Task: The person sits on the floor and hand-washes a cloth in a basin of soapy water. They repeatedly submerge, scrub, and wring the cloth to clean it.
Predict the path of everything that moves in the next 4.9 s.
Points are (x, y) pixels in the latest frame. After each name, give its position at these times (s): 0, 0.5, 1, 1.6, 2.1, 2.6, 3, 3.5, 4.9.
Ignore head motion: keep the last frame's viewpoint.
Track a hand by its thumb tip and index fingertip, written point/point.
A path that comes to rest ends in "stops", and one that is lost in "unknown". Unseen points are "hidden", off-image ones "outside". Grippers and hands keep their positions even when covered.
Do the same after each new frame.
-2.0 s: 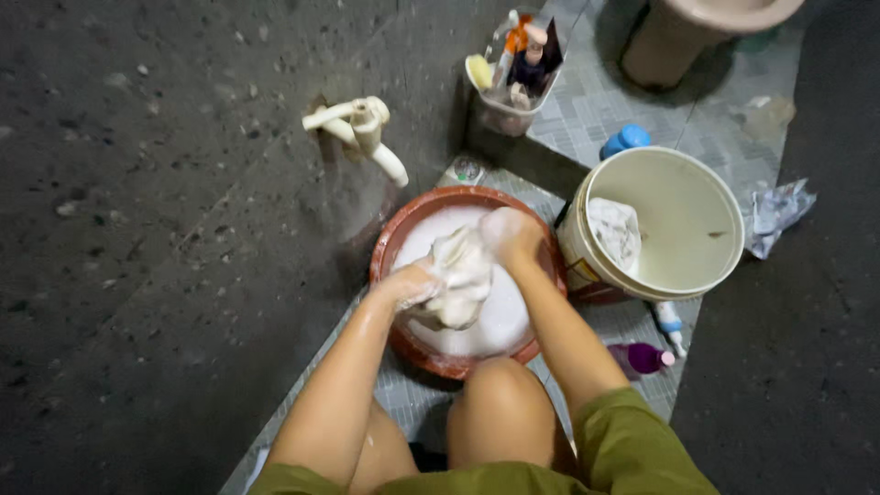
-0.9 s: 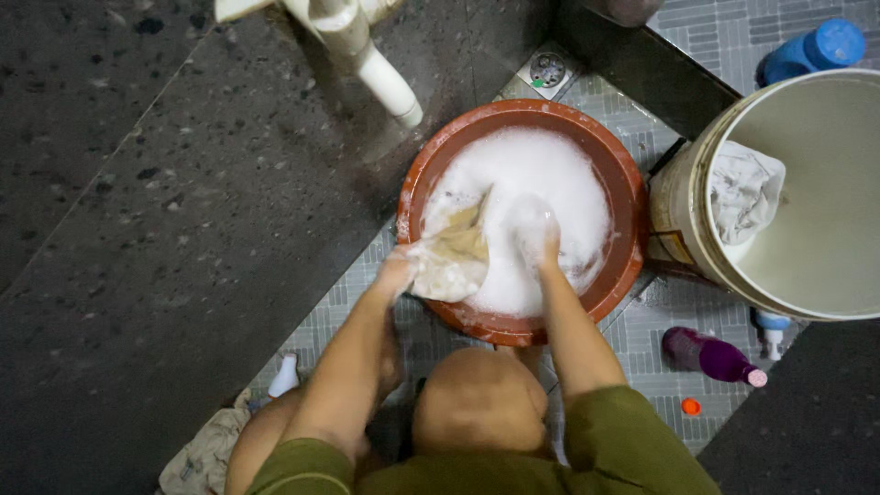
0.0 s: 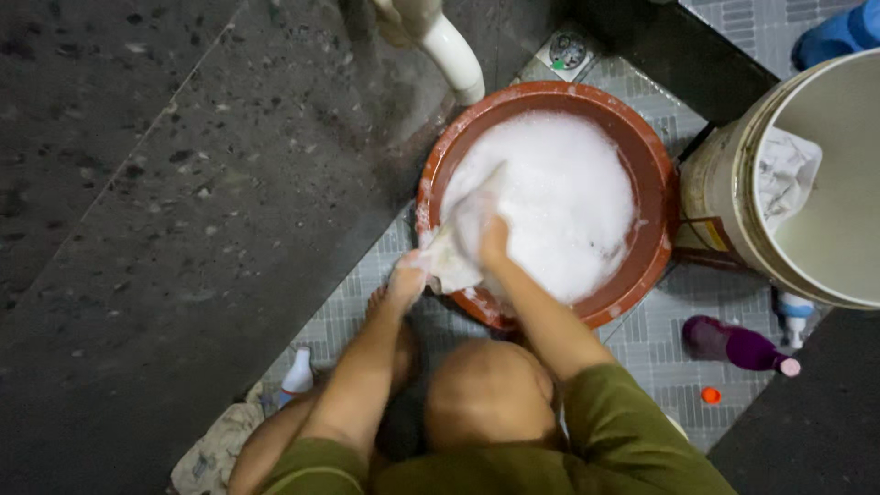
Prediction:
beige baseball cap: (451, 250) (453, 239) (450, 250) (473, 234) (465, 227) (452, 248) (455, 255) (461, 253) (496, 198)
small scrub brush with loop handle: (472, 224) (437, 229) (447, 212) (431, 278) (430, 259) (454, 199) (457, 203) hidden (599, 185)
left hand: (429, 258)/(433, 254) (426, 264)/(425, 256) (429, 267)/(429, 259) (439, 263)/(441, 257) (430, 269)/(429, 261) (428, 267)/(430, 257) (430, 274)/(432, 263) (431, 253)/(419, 242) (482, 162)/(485, 147)
right hand: (458, 231)/(462, 220) (433, 236)/(432, 223) (437, 226)/(438, 213) (429, 278)/(424, 264) (432, 261)/(427, 247) (449, 221)/(448, 206) (465, 236)/(462, 221) (514, 237)/(519, 223) (584, 183)/(621, 149)

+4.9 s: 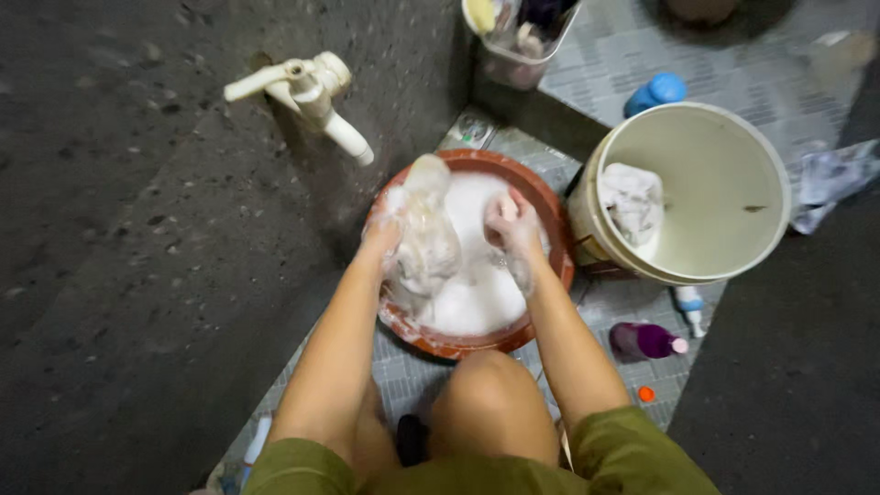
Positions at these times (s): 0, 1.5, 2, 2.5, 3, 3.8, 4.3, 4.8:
beige baseball cap: (424, 237) (438, 254) (413, 184) (408, 182) (430, 190) (397, 172) (402, 194) (432, 194)
small scrub brush with loop handle: (500, 216) (493, 183) (439, 216) (405, 233) (473, 200) (394, 243) (442, 215) (517, 192)
left hand: (407, 210)/(409, 199) (435, 228)/(456, 208) (428, 218)/(444, 197) (388, 188)/(422, 187) (410, 200)/(444, 198) (392, 187)/(437, 189) (381, 191)/(428, 189) (411, 195)/(446, 196)
right hand: (486, 215)/(513, 188) (467, 189)/(498, 155) (423, 235)/(422, 187) (405, 221)/(417, 186) (452, 192)/(463, 168) (392, 237)/(398, 205) (401, 230)/(405, 202) (505, 186)/(523, 167)

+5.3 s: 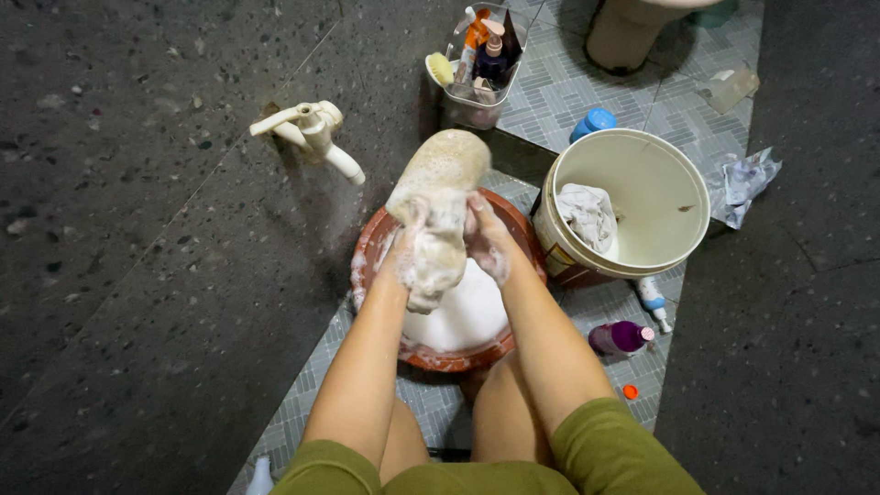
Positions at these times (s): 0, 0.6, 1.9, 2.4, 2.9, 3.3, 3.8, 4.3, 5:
beige baseball cap: (437, 213) (456, 255) (442, 236) (438, 240) (491, 187) (464, 197) (449, 205) (428, 207) (407, 227)
small scrub brush with loop handle: (474, 224) (495, 227) (489, 190) (468, 216) (480, 222) (490, 226) (501, 230) (514, 180) (438, 216)
left hand: (438, 208)/(453, 209) (416, 231)/(418, 209) (392, 199)/(403, 207) (396, 194)/(392, 183) (465, 248)/(460, 225) (420, 205)/(435, 226) (408, 201)/(431, 207) (361, 189)/(394, 177) (387, 197)/(411, 186)
right hand: (475, 193)/(454, 195) (479, 204)/(446, 198) (471, 192)/(496, 162) (435, 218)/(437, 199) (560, 172)/(525, 155) (516, 174)/(485, 163) (506, 176)/(505, 169) (497, 188)/(531, 158) (419, 211)/(432, 182)

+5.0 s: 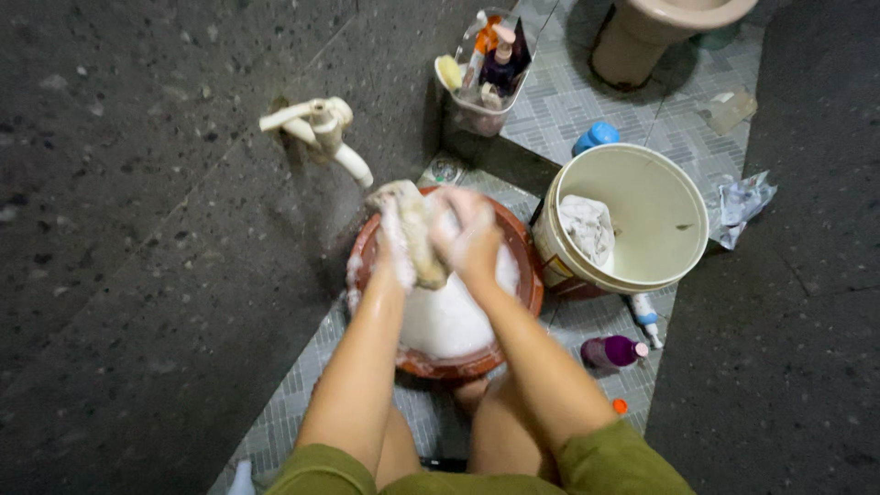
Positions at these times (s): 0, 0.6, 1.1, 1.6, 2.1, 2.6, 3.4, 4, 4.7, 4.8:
beige baseball cap: (413, 231) (423, 230) (433, 218) (440, 226) (452, 215) (429, 232) (453, 188) (432, 192) (435, 187) (426, 190)
small scrub brush with loop handle: (450, 223) (462, 210) (411, 255) (483, 206) (406, 256) (484, 202) (506, 197) (525, 193) (433, 233) (468, 226)
left hand: (395, 200)/(418, 190) (406, 203)/(425, 192) (414, 201)/(428, 190) (433, 212)/(443, 201) (423, 216)/(429, 201) (433, 223)/(434, 205) (396, 208)/(401, 190) (413, 208)/(438, 199) (404, 209)/(441, 201) (405, 210)/(444, 203)
right hand: (430, 217)/(444, 188) (436, 216)/(443, 191) (410, 252)/(417, 221) (454, 213)/(475, 182) (398, 263)/(404, 228) (469, 206)/(488, 181) (498, 220)/(497, 185) (508, 198)/(528, 169) (422, 249)/(441, 214) (445, 236)/(460, 202)

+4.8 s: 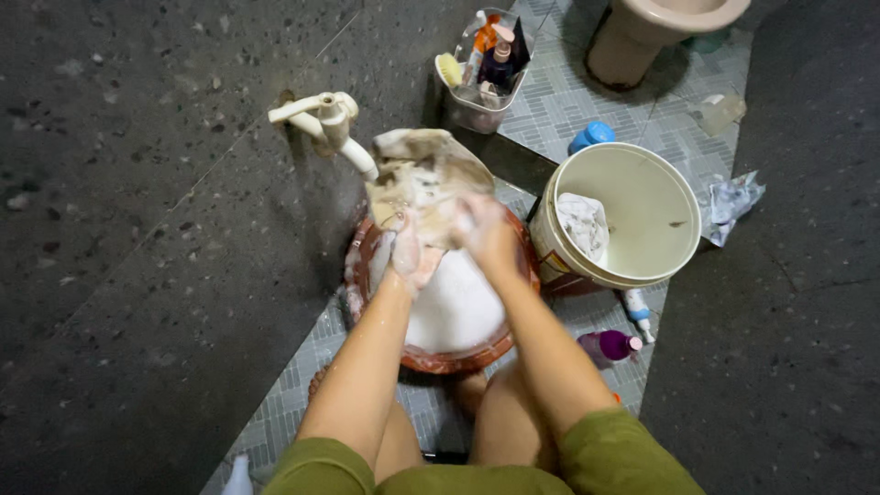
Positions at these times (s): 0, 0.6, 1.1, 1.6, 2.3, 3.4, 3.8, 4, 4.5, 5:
beige baseball cap: (429, 184) (426, 174) (424, 175) (444, 185) (446, 195) (455, 218) (447, 220) (446, 219) (458, 195) (419, 211)
small scrub brush with loop handle: (470, 220) (458, 228) (454, 233) (484, 209) (474, 211) (525, 196) (514, 191) (513, 192) (438, 225) (438, 246)
left hand: (408, 204)/(446, 198) (399, 199)/(441, 191) (402, 200)/(443, 194) (424, 206)/(462, 199) (420, 205)/(456, 201) (414, 208)/(436, 205) (429, 221)/(420, 209) (409, 209)/(402, 208) (405, 201)/(425, 198) (360, 197)/(378, 195)
right hand: (448, 230)/(463, 196) (437, 238)/(458, 207) (446, 234)/(460, 211) (465, 218)/(485, 183) (461, 217)/(474, 183) (508, 198)/(529, 176) (498, 202)/(519, 177) (497, 200)/(521, 185) (425, 242)/(433, 211) (427, 257)/(442, 225)

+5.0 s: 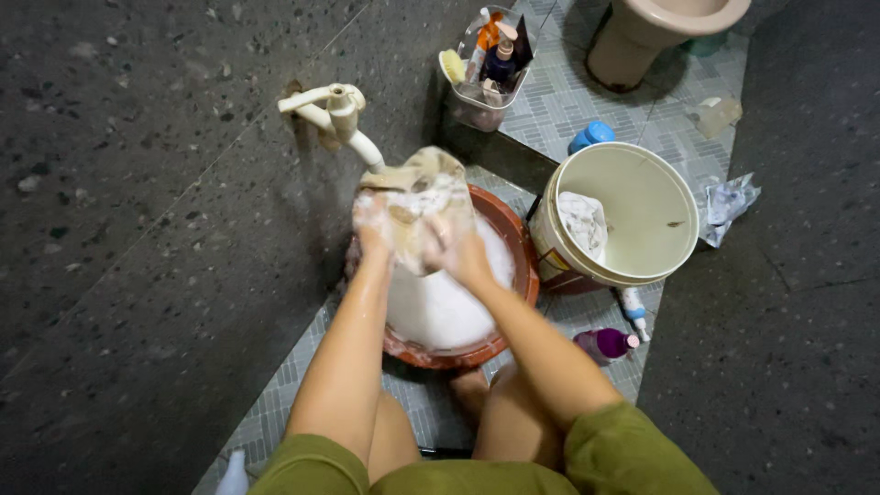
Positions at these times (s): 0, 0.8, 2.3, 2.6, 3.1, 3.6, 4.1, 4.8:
beige baseball cap: (418, 206) (407, 186) (435, 226) (434, 217) (432, 197) (417, 191) (427, 186) (435, 198)
small scrub brush with loop handle: (437, 241) (416, 258) (486, 214) (493, 247) (488, 230) (483, 213) (459, 215) (454, 217)
left hand: (359, 191)/(377, 189) (350, 195)/(352, 195) (395, 195)/(399, 194) (393, 189)/(398, 186) (388, 188)/(413, 177) (386, 201)/(383, 200) (398, 200)/(404, 199) (404, 205)/(402, 204)
right hand: (426, 252)/(442, 220) (402, 272)/(416, 252) (478, 219)/(490, 194) (483, 210)/(469, 220) (460, 206)/(454, 200) (478, 200)/(486, 186) (445, 230)/(462, 197) (438, 219)/(456, 201)

